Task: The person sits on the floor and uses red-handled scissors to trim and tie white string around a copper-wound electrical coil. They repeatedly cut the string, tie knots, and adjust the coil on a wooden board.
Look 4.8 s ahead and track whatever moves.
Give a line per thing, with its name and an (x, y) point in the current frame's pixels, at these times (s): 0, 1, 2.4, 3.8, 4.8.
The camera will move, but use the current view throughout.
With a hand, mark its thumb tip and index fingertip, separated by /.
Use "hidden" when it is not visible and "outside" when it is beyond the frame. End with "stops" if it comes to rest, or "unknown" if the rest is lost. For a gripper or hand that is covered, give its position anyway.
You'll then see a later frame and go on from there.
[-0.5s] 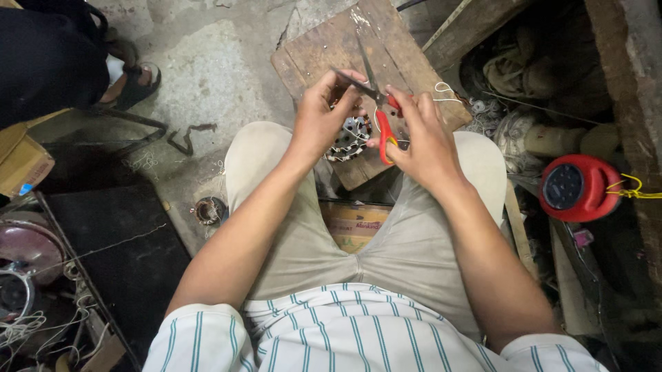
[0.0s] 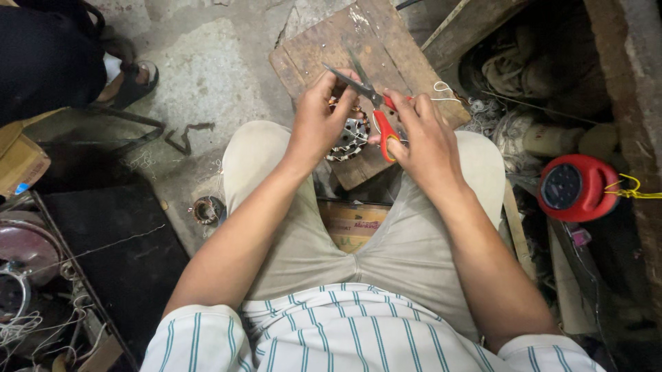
right hand: (388, 143)/(391, 91) (381, 144)/(382, 106) (391, 143)/(395, 78) (379, 142)/(392, 77) (383, 135)/(381, 95)

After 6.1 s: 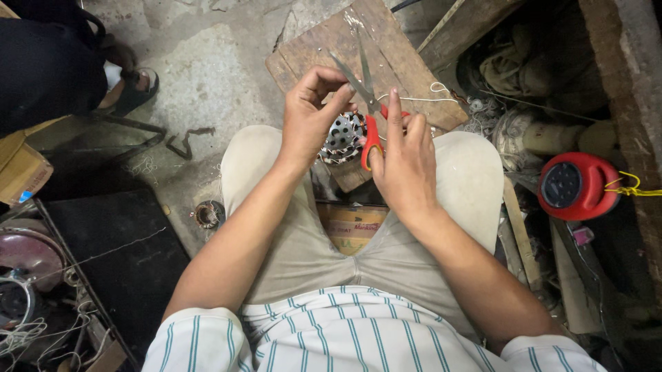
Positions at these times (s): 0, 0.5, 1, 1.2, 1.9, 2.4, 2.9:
red-handled scissors: (373, 106) (372, 106) (371, 107) (371, 107) (370, 107) (390, 100) (389, 97)
left hand: (349, 87)/(345, 84) (349, 85)/(332, 86) (349, 87)/(333, 91) (348, 87)/(334, 91) (348, 87)/(334, 92) (347, 85)/(334, 90) (357, 93)/(358, 84)
right hand: (374, 150)/(399, 91) (375, 152)/(397, 93) (373, 150)/(396, 93) (374, 151)/(394, 94) (375, 148)/(390, 94) (384, 133)/(391, 91) (399, 121)/(407, 107)

